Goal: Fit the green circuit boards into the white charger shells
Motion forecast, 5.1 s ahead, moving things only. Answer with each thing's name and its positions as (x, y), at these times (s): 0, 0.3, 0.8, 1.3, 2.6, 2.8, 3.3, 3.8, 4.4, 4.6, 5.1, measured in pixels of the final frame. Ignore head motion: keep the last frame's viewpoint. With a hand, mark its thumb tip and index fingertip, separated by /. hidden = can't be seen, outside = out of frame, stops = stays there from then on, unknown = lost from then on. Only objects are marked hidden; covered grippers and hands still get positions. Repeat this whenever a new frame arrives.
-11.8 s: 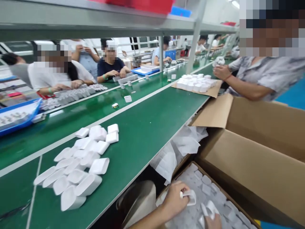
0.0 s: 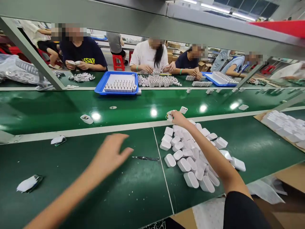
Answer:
white charger shell: hidden (173, 163) outside outside outside outside outside outside (113, 225) (113, 227) (120, 228)
green circuit board: (170, 117) (183, 188) (163, 189) (147, 211) outside outside outside outside (113, 226) (114, 227) outside
left hand: (133, 147)/(130, 137) (179, 167)/(179, 161) outside/(101, 211) outside/(108, 220) outside outside outside outside/(110, 226) (116, 221)/(112, 208) (118, 220)/(109, 213) (117, 225)/(120, 214)
right hand: (166, 120)/(167, 116) (187, 194)/(182, 186) (167, 195)/(157, 181) (146, 220)/(141, 203) unknown

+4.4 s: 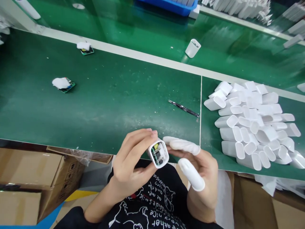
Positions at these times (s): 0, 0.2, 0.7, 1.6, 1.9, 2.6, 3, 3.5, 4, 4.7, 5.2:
white charger shell: (158, 153) (156, 154) (161, 158) (161, 159) (161, 161) (160, 157) (177, 181) (143, 159) (178, 133) (189, 162) (189, 25)
green circuit board: (158, 154) (157, 155) (164, 160) (165, 160) (165, 162) (164, 157) (162, 158) (159, 161) (188, 132) (189, 84) (190, 49)
left hand: (156, 150)/(162, 136) (156, 150)/(158, 140) (154, 153)/(166, 146) (155, 154)/(163, 147) (156, 156)/(164, 149) (158, 155)/(160, 142) (173, 165)/(189, 159) (159, 158)/(144, 133) (131, 134)/(130, 121) (196, 184)/(202, 144) (139, 126)/(145, 114)
right hand: (172, 162)/(170, 146) (168, 158)/(167, 154) (169, 153)/(162, 153) (171, 154)/(166, 158) (170, 154)/(167, 161) (158, 166)/(170, 155) (183, 158)/(172, 149) (152, 172)/(167, 172) (191, 148)/(190, 141) (193, 144)/(173, 150) (180, 51)/(184, 49)

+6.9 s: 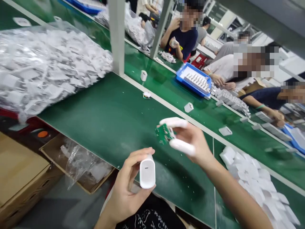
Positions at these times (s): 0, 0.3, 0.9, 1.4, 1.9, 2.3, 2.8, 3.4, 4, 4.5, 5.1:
white charger shell: (147, 173) (183, 193) (207, 198) (204, 197) (208, 194) (206, 193) (203, 192) (204, 187) (194, 184) (192, 186) (195, 191)
green circuit board: (164, 134) (219, 214) (234, 215) (240, 213) (231, 206) (225, 202) (216, 198) (208, 187) (195, 183) (195, 187) (199, 192)
black tweezers: (202, 159) (202, 159) (202, 159) (202, 159) (202, 159) (202, 159) (202, 159) (202, 159) (202, 159) (206, 171) (214, 209)
left hand: (149, 179)/(145, 157) (181, 200)/(185, 176) (206, 205)/(210, 185) (199, 203)/(209, 182) (208, 200)/(212, 182) (204, 197)/(210, 180) (200, 199)/(212, 180) (201, 192)/(208, 177) (192, 183)/(195, 171) (193, 182)/(199, 171) (183, 176)/(206, 176)
right hand: (166, 140)/(163, 127) outside/(222, 211) outside/(230, 216) outside/(238, 216) (219, 223)/(227, 208) (212, 220)/(221, 202) (206, 223)/(216, 187) (201, 201)/(219, 184) (198, 193)/(199, 182) (211, 175)/(209, 172) (223, 215)/(217, 203)

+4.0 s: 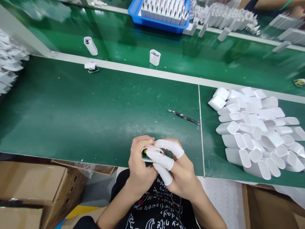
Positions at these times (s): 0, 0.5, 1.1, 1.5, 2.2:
white charger shell: (152, 153) (145, 158) (144, 164) (148, 161) (153, 162)
green circuit board: (149, 153) (145, 160) (143, 166) (147, 161) (153, 163)
black tweezers: (184, 117) (180, 130) (176, 172) (183, 172) (201, 162)
left hand: (160, 150)/(151, 139) (155, 151)/(148, 140) (142, 148)/(148, 145) (148, 151)/(151, 138) (158, 158)/(150, 137)
right hand: (160, 161)/(149, 152) (184, 133)/(180, 131) (185, 176)/(176, 167) (186, 173)/(182, 167) (199, 158)/(196, 156)

